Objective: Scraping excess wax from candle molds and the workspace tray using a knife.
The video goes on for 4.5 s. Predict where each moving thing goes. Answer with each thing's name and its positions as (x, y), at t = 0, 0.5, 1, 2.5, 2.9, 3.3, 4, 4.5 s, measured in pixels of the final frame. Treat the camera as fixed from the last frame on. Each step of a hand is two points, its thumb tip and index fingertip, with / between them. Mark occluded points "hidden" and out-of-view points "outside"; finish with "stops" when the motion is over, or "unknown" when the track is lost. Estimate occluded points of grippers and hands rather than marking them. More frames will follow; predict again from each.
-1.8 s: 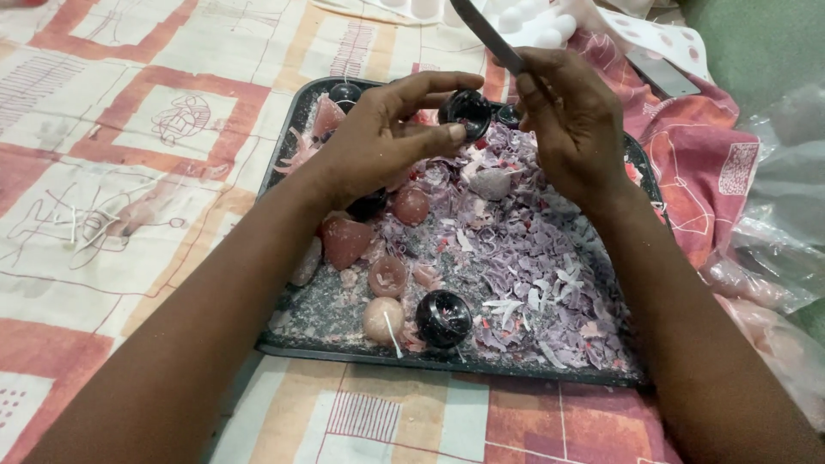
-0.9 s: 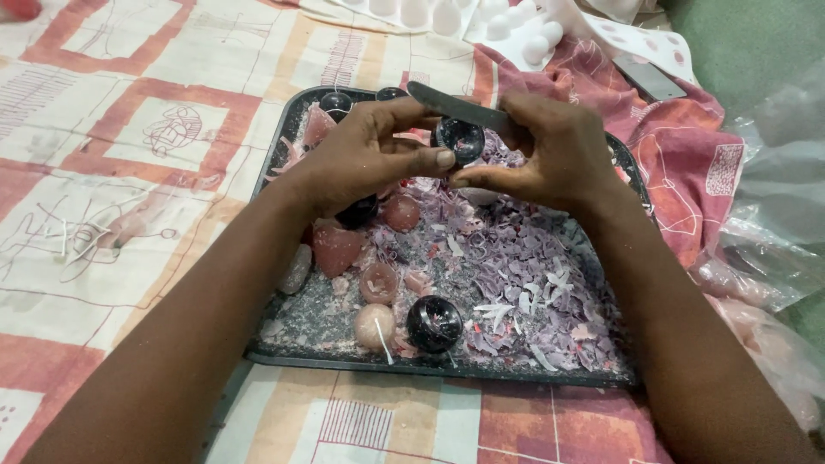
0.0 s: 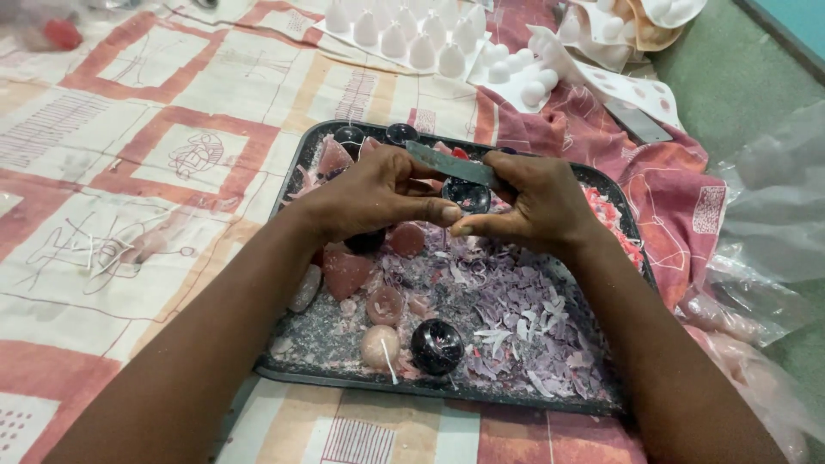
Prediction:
round black candle: (467, 195) (464, 185) (461, 166) (472, 199) (470, 190) (466, 181) (466, 175) (461, 174)
left hand: (449, 221)/(459, 195) (451, 210)/(459, 188) (451, 192)/(468, 142) (456, 225)/(463, 199) (451, 216)/(462, 187) (453, 209)/(460, 187) (455, 200)/(454, 173) (455, 200)/(470, 149)
right hand: (456, 237)/(484, 183) (457, 221)/(487, 181) (460, 204)/(487, 197) (464, 245)/(494, 184) (461, 237)/(492, 182) (462, 226)/(497, 181) (468, 211)/(475, 171) (464, 205)/(494, 189)

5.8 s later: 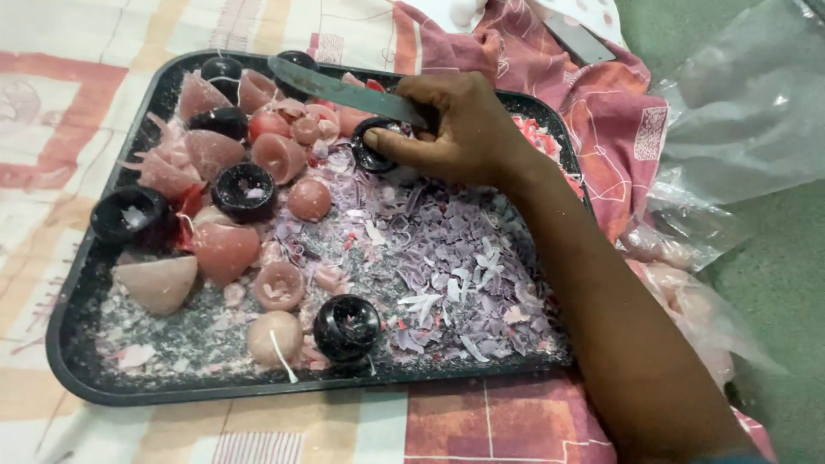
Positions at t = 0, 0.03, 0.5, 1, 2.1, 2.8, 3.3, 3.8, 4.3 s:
metal knife: (367, 101) (369, 100) (365, 113) (370, 90) (413, 52) (415, 113) (413, 116) (409, 141) (414, 110)
round black candle: (378, 144) (379, 143) (379, 152) (378, 133) (378, 110) (400, 141) (398, 145) (401, 120) (395, 145)
right hand: (375, 145)/(406, 131) (375, 144)/(403, 129) (381, 146)/(412, 131) (374, 131)/(401, 119) (455, 74)/(453, 66) (387, 183)/(456, 140) (389, 186)/(447, 138) (387, 174)/(450, 147) (384, 191)/(444, 131)

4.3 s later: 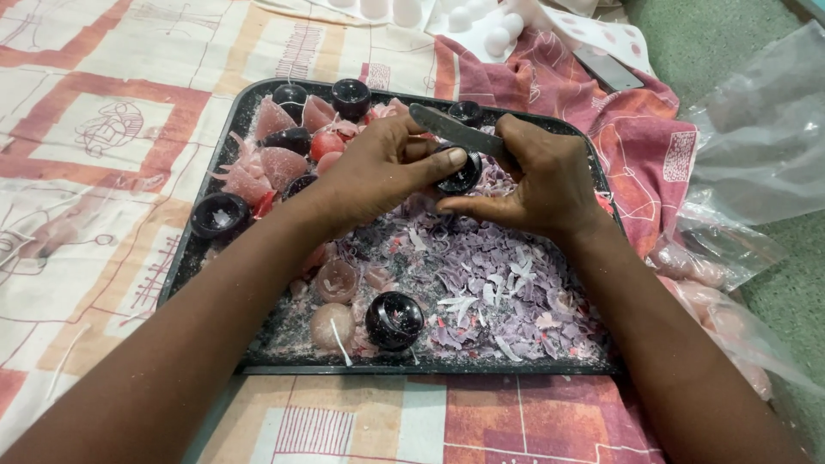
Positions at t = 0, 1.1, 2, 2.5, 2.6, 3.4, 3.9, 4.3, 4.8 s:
metal knife: (476, 139) (466, 168) (478, 151) (486, 132) (481, 135) (472, 153) (488, 129) (475, 140) (469, 154)
round black candle: (456, 169) (458, 148) (463, 173) (456, 162) (461, 166) (459, 172) (458, 156) (462, 167) (459, 164)
left hand: (460, 160)/(455, 151) (465, 145)/(477, 136) (465, 164)/(477, 149) (464, 161)/(459, 145) (467, 161)/(459, 144) (462, 163)/(477, 147) (461, 150)/(463, 136) (466, 164)/(464, 167) (462, 164)/(477, 143)
right hand: (443, 209)/(501, 158) (442, 197)/(492, 172) (452, 214)/(518, 177) (444, 203)/(505, 146) (443, 207)/(506, 152) (444, 209)/(514, 177) (451, 193)/(519, 155) (442, 207)/(506, 164) (441, 199)/(512, 171)

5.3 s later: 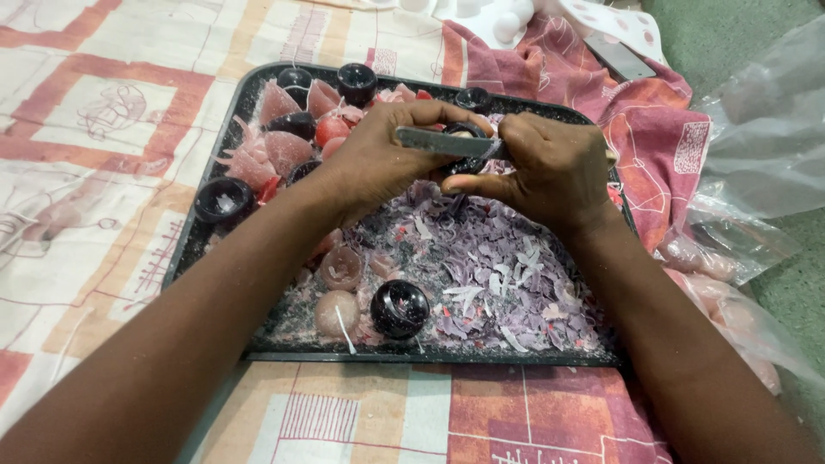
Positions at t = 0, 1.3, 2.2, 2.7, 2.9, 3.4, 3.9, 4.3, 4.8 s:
metal knife: (470, 147) (485, 137) (483, 127) (475, 136) (474, 137) (467, 139) (497, 122) (489, 121) (476, 134)
left hand: (465, 154)/(484, 132) (470, 147)/(477, 138) (474, 149)/(470, 149) (468, 148)/(483, 134) (468, 146)/(483, 131) (461, 145)/(482, 123) (467, 136)/(469, 112) (469, 147)/(469, 142) (475, 155)/(486, 135)
right hand: (447, 188)/(512, 156) (453, 195)/(520, 159) (449, 196)/(521, 153) (444, 192)/(521, 160) (444, 188)/(519, 158) (445, 186)/(515, 154) (454, 172)/(530, 147) (448, 188)/(512, 134) (447, 191)/(517, 156)

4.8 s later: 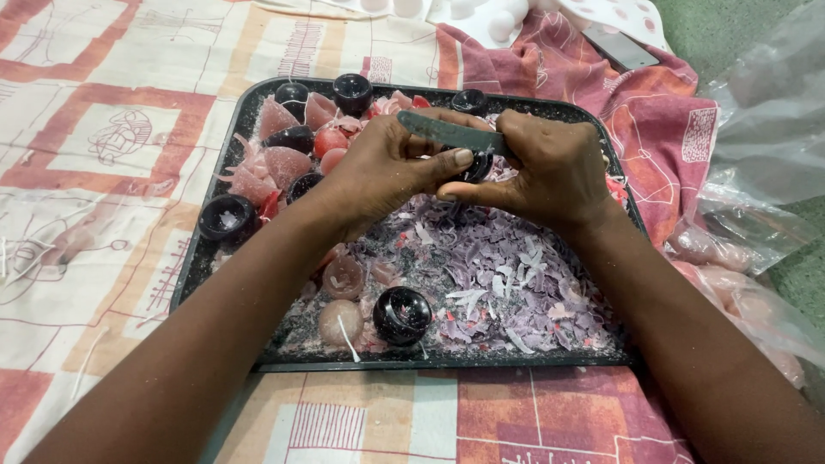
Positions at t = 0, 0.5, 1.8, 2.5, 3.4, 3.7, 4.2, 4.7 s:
metal knife: (472, 138) (465, 140) (484, 119) (469, 140) (493, 110) (472, 122) (479, 120) (478, 134)
round black candle: (467, 161) (464, 158) (464, 150) (463, 158) (459, 143) (463, 154) (462, 154) (474, 163)
left hand: (470, 160)/(481, 138) (466, 159)/(481, 136) (463, 151)/(468, 127) (462, 152)/(477, 137) (453, 137)/(455, 130) (457, 141)/(468, 142) (460, 145)/(468, 148) (467, 155)/(472, 165)

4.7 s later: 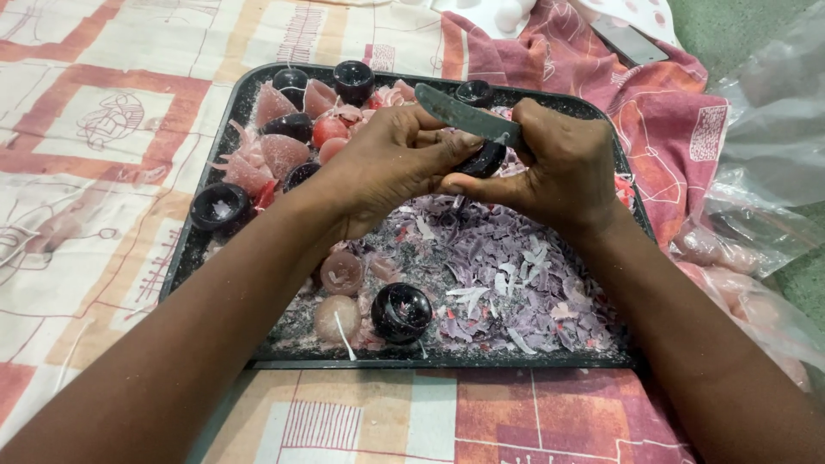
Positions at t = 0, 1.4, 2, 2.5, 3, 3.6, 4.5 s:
metal knife: (485, 124) (495, 103) (484, 116) (478, 101) (496, 67) (514, 60) (477, 96)
round black candle: (480, 153) (468, 134) (476, 147) (462, 140) (460, 134) (447, 132) (465, 137)
left hand: (473, 145)/(477, 156) (460, 123)/(468, 120) (474, 142)/(471, 135) (461, 137)/(466, 121) (464, 138)/(464, 106) (448, 146)/(446, 106) (464, 128)/(479, 115)
right hand: (448, 185)/(521, 147) (455, 170)/(530, 137) (449, 179)/(517, 139) (481, 132)/(526, 137) (511, 111)/(517, 80) (536, 104)/(532, 70) (457, 173)/(483, 66)

